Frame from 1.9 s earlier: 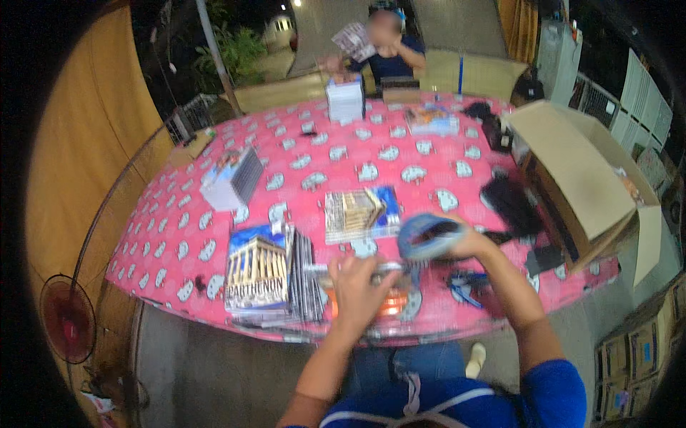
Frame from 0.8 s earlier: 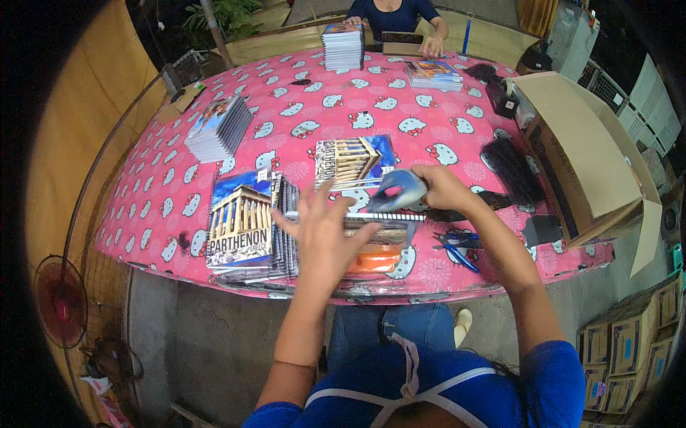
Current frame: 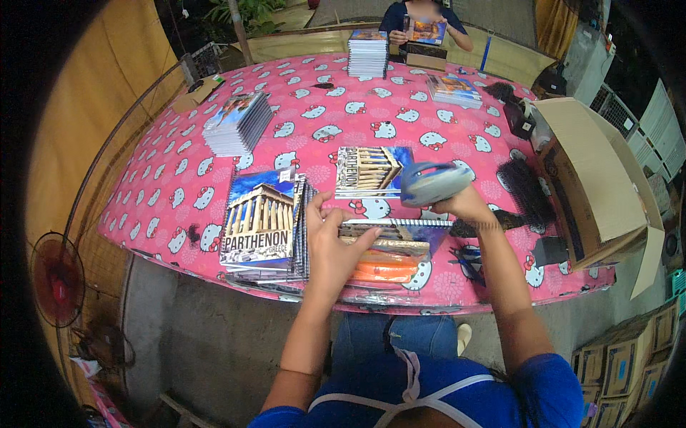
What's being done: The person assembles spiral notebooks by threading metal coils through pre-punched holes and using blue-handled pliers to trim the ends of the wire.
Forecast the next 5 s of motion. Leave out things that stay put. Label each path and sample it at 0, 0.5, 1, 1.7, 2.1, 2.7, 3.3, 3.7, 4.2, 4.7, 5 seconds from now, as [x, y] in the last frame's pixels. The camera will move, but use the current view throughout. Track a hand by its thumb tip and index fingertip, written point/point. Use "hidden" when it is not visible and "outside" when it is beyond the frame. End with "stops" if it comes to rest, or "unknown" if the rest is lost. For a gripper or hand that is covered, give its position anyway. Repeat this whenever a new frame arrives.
blue slipper: [436, 183] [404, 206] [404, 206] [404, 206] [404, 206] [404, 206] [404, 206] [404, 206] [477, 179] [431, 193] [399, 198]
Parthenon notebook: [384, 229] [389, 230] [380, 230] [384, 231] [387, 230] [396, 222] [391, 234] stops
left hand: [378, 232]/[357, 219] [382, 231]/[360, 221] [389, 234]/[367, 213] [394, 234]/[382, 222] [394, 234]/[382, 220] [392, 216]/[377, 201] [393, 233]/[377, 219] [387, 239]/[371, 225] [386, 234]/[358, 217] [385, 232]/[358, 218] [373, 231]/[348, 216]
right hand: [432, 211]/[425, 188] [433, 197]/[451, 143] [425, 263]/[440, 215] [413, 234]/[411, 217] [420, 229]/[421, 216] [416, 209]/[418, 198] [424, 231]/[423, 213] [453, 194]/[455, 183] [437, 207]/[433, 175] [421, 212]/[411, 187] [411, 215]/[398, 185]

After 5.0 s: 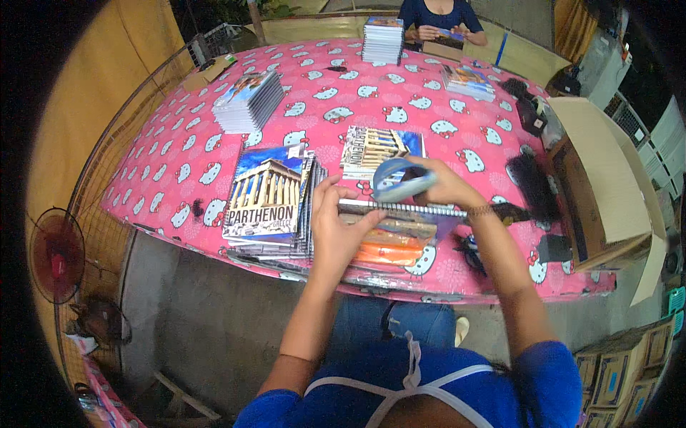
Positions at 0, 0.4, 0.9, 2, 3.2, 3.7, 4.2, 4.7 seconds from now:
blue slipper: [404, 180] [395, 178] [379, 170] [426, 198] stops
Parthenon notebook: [399, 218] [398, 217] [398, 212] [374, 210] [262, 195] [267, 191] stops
Parthenon notebook: [382, 148] [382, 148] [382, 148] [382, 148] [382, 148] [425, 133] [417, 193] [398, 214]
blue-handled pliers: [469, 251] [469, 251] [469, 251] [458, 270] hidden [502, 255] stops
left hand: [376, 213]/[352, 197] [371, 208]/[344, 180] [353, 210]/[341, 190] [404, 260]/[399, 250] [287, 126]/[268, 106] [304, 169]/[277, 136] [363, 194]/[358, 164] [358, 201]/[332, 180]
right hand: [415, 199]/[403, 169] [401, 196]/[388, 170] [398, 194]/[380, 168] [449, 280]/[455, 255] [423, 164]/[438, 171] [448, 155]/[463, 145] [445, 224]/[452, 202] [415, 258]/[442, 214]

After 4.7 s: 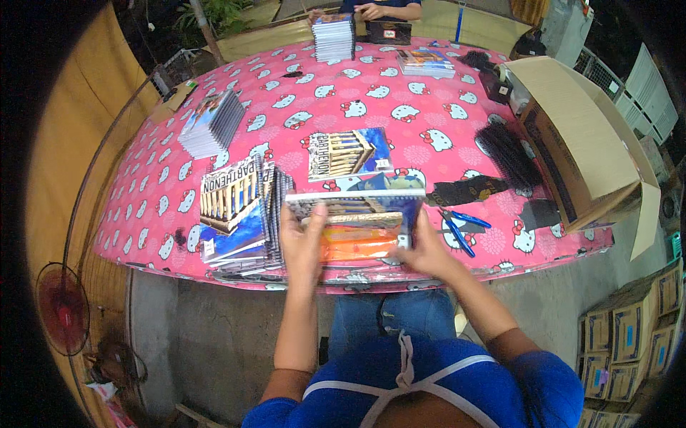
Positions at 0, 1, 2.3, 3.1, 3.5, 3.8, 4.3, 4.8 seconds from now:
Parthenon notebook: [356, 208] [349, 206] [351, 213] [352, 217] [348, 213] [344, 214] [337, 215] [346, 214]
left hand: [318, 202]/[292, 186] [405, 200]/[398, 189] [405, 211]/[398, 201] [404, 218]/[398, 205] [407, 206]/[393, 194] [405, 208]/[391, 196] [400, 214]/[392, 203] [395, 214]/[383, 194]
right hand: [391, 248]/[410, 198] [461, 156]/[458, 145] [429, 206]/[422, 190] [434, 222]/[425, 208] [428, 209]/[423, 196] [432, 207]/[429, 184] [418, 211]/[420, 195] [418, 192]/[413, 183]

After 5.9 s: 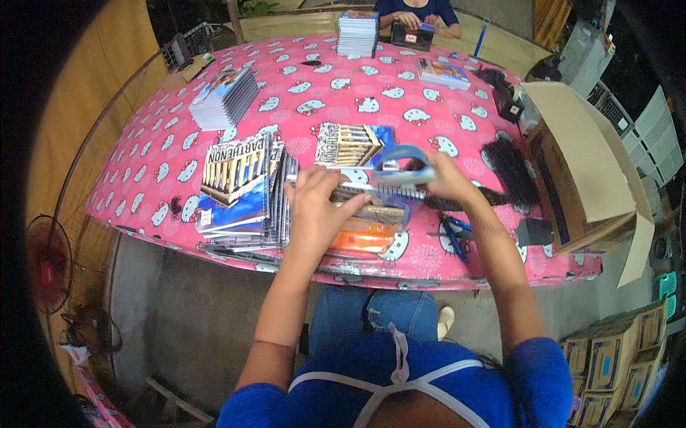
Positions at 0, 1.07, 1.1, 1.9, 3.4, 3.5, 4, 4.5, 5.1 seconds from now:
blue slipper: [403, 168] [376, 177] [376, 177] [394, 186] [381, 144] [354, 156] [409, 177] [410, 180] [412, 185]
Parthenon notebook: [364, 197] [358, 192] [359, 192] [367, 206] [372, 199] [370, 196] [375, 195] [395, 199] [389, 201]
black spiral coil: [429, 199] [391, 185] [390, 185] [418, 204] [389, 188] [386, 185] [387, 185] [407, 180] [403, 189]
left hand: [364, 206]/[345, 191] [367, 195]/[348, 184] [367, 195]/[347, 183] [370, 208]/[351, 199] [330, 190]/[308, 166] [322, 187]/[305, 165] [319, 186]/[312, 168] [343, 196]/[336, 177] [338, 197]/[332, 175]
right hand: [414, 196]/[405, 168] [394, 182]/[398, 173] [393, 182]/[395, 170] [419, 205]/[421, 189] [381, 174]/[365, 144] [372, 174]/[358, 143] [415, 187]/[424, 169] [336, 209]/[360, 151] [352, 184]/[355, 175]

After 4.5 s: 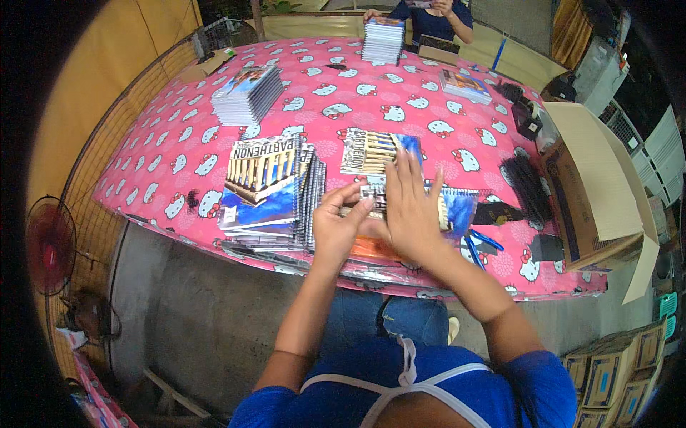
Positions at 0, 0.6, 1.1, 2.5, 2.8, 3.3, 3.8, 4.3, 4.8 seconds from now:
Parthenon notebook: [418, 209] [413, 211] [382, 210] [370, 204] [345, 151] [256, 181] stops
Parthenon notebook: [378, 152] [378, 152] [378, 152] [378, 152] [378, 152] [378, 152] [373, 155] [412, 157] [414, 178]
blue-handled pliers: [477, 243] [477, 243] [477, 243] [443, 268] [478, 234] [488, 238] [501, 243] stops
black spiral coil: [429, 190] [425, 200] [376, 201] [413, 215] [336, 134] [294, 180] [294, 180] hidden hidden
left hand: [369, 203]/[363, 184] [366, 204]/[360, 182] [363, 208]/[359, 192] [397, 250]/[403, 242] [295, 171]/[282, 171] [216, 203]/[206, 203] [383, 228]/[373, 202] [360, 168]/[351, 144] [353, 188]/[337, 160]
right hand: [363, 216]/[391, 160] [383, 192]/[386, 184] [381, 226]/[388, 205] [439, 279]/[425, 267] [466, 242]/[468, 230] [425, 158]/[439, 158] [395, 165]/[407, 159] [442, 191]/[458, 157] [443, 211]/[450, 189]

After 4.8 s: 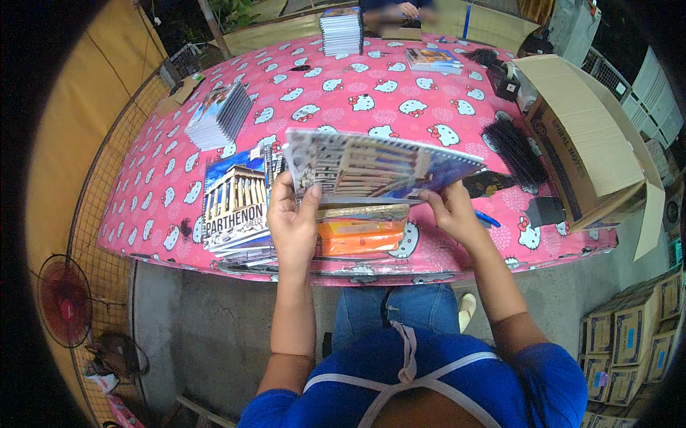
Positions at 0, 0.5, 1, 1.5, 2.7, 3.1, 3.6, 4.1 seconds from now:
blue slipper: [418, 183] [418, 183] [418, 183] [418, 183] [418, 183] [435, 163] [469, 158] [422, 161]
Parthenon notebook: [377, 168] [364, 198] [364, 183] [367, 187] [359, 195] stops
black spiral coil: hidden hidden hidden [473, 168] [439, 204] [451, 206] [447, 202] [421, 195]
left hand: [322, 188]/[303, 165] [309, 190]/[297, 177] [418, 207]/[413, 168] [413, 199]/[409, 192] [407, 211]/[400, 197] [406, 212]/[390, 198] [408, 204]/[393, 186] [367, 205]/[348, 186]
right hand: [425, 194]/[428, 169] [403, 238]/[416, 191] [496, 148]/[496, 147] [455, 168]/[451, 158] [426, 201]/[427, 185] [439, 177]/[444, 149] [440, 185]/[430, 152] [419, 184]/[404, 161]

